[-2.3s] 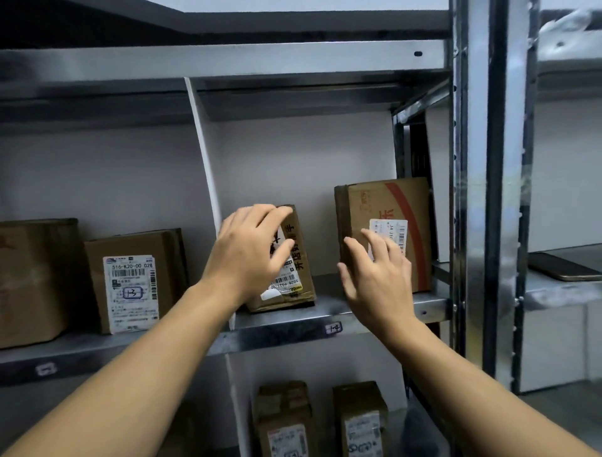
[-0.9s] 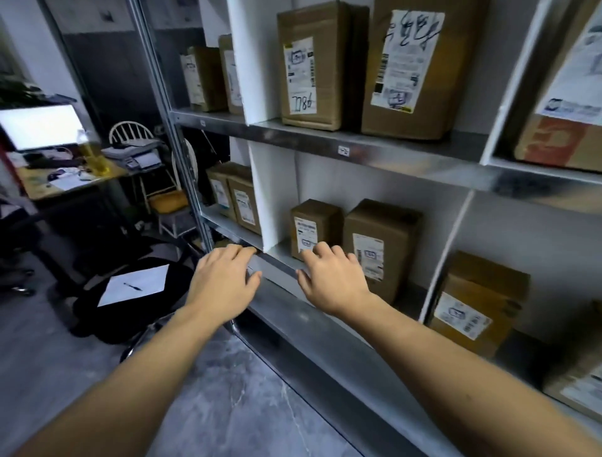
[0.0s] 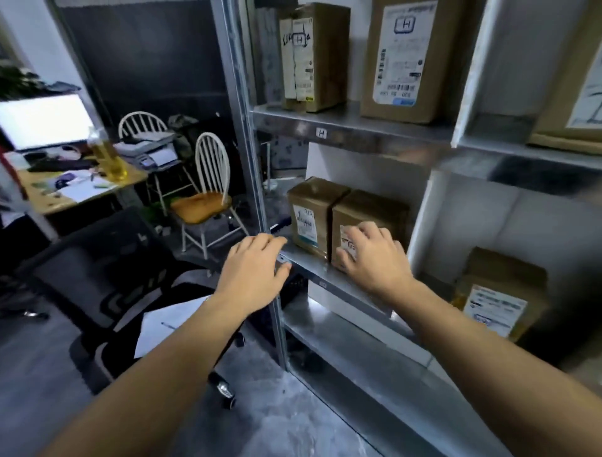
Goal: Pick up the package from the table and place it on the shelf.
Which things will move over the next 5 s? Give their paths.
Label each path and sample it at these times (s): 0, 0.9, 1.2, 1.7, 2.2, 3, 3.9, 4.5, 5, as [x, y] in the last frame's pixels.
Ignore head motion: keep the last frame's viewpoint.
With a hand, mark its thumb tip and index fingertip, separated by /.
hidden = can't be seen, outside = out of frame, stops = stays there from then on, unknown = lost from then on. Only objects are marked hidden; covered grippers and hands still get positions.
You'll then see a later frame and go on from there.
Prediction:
small brown cardboard box: [499, 297] [499, 297] [499, 297] [499, 297] [499, 297] [499, 297] [490, 296] [485, 294] [484, 296]
left hand: [288, 260]/[283, 237] [325, 215]/[332, 195] [320, 210]/[329, 192] [324, 212]/[333, 194] [326, 209]/[336, 194] [348, 235]/[363, 216] [522, 302]/[540, 270] [508, 304]/[534, 282] [506, 301]/[533, 282]
right hand: [338, 249]/[345, 233] [354, 220]/[361, 204] [357, 225]/[365, 208] [366, 228]/[375, 210] [356, 226]/[371, 208] [371, 256]/[390, 252] outside outside outside

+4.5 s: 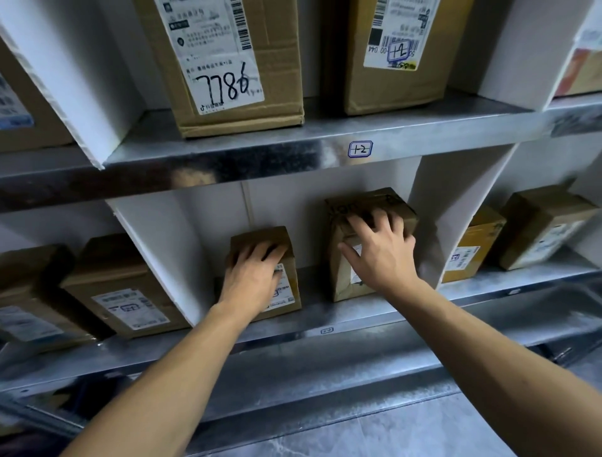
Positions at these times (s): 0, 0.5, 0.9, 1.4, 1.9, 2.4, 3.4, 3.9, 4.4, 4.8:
small yellow-brown box: [472, 243] [472, 243] [472, 243] [472, 243] [472, 243] [472, 243] [466, 237] [459, 236] [455, 239] [470, 238]
narrow brown box with long label: [546, 226] [546, 226] [546, 226] [546, 226] [546, 226] [546, 226] [543, 225] [536, 225] [545, 224] [560, 223]
left hand: [277, 273]/[282, 244] [274, 272]/[281, 245] [277, 273]/[283, 244] [287, 277]/[283, 246] [338, 364]/[327, 318] [514, 331]/[500, 288] [504, 232]/[490, 201] [496, 231]/[486, 213] [488, 233]/[481, 206] [510, 231]/[502, 205]
right hand: [342, 245]/[351, 218] [348, 249]/[356, 223] [347, 247]/[354, 220] [349, 260]/[354, 241] [405, 350]/[407, 316] [576, 334]/[574, 306] [563, 226]/[561, 206] [542, 229]/[540, 206] [548, 230]/[549, 208] [560, 228]/[562, 206]

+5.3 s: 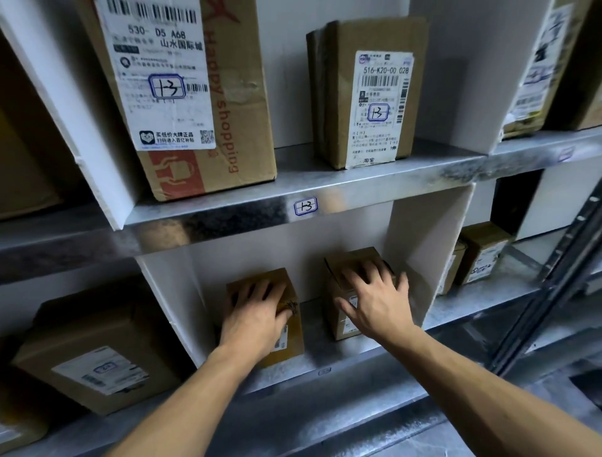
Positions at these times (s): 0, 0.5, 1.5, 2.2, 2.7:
small worn taped box: [451, 267] [451, 267] [451, 267] [449, 253] [458, 255]
small box with handwritten label: [483, 252] [483, 252] [483, 252] [481, 250] [495, 251]
left hand: [291, 306]/[283, 277] [374, 304]/[371, 278] [504, 251]/[494, 227] [452, 258]/[438, 234] [460, 257]/[445, 233]
right hand: [338, 299]/[347, 274] [410, 305]/[420, 289] [545, 254]/[549, 240] [471, 252]/[466, 234] [490, 255]/[481, 233]

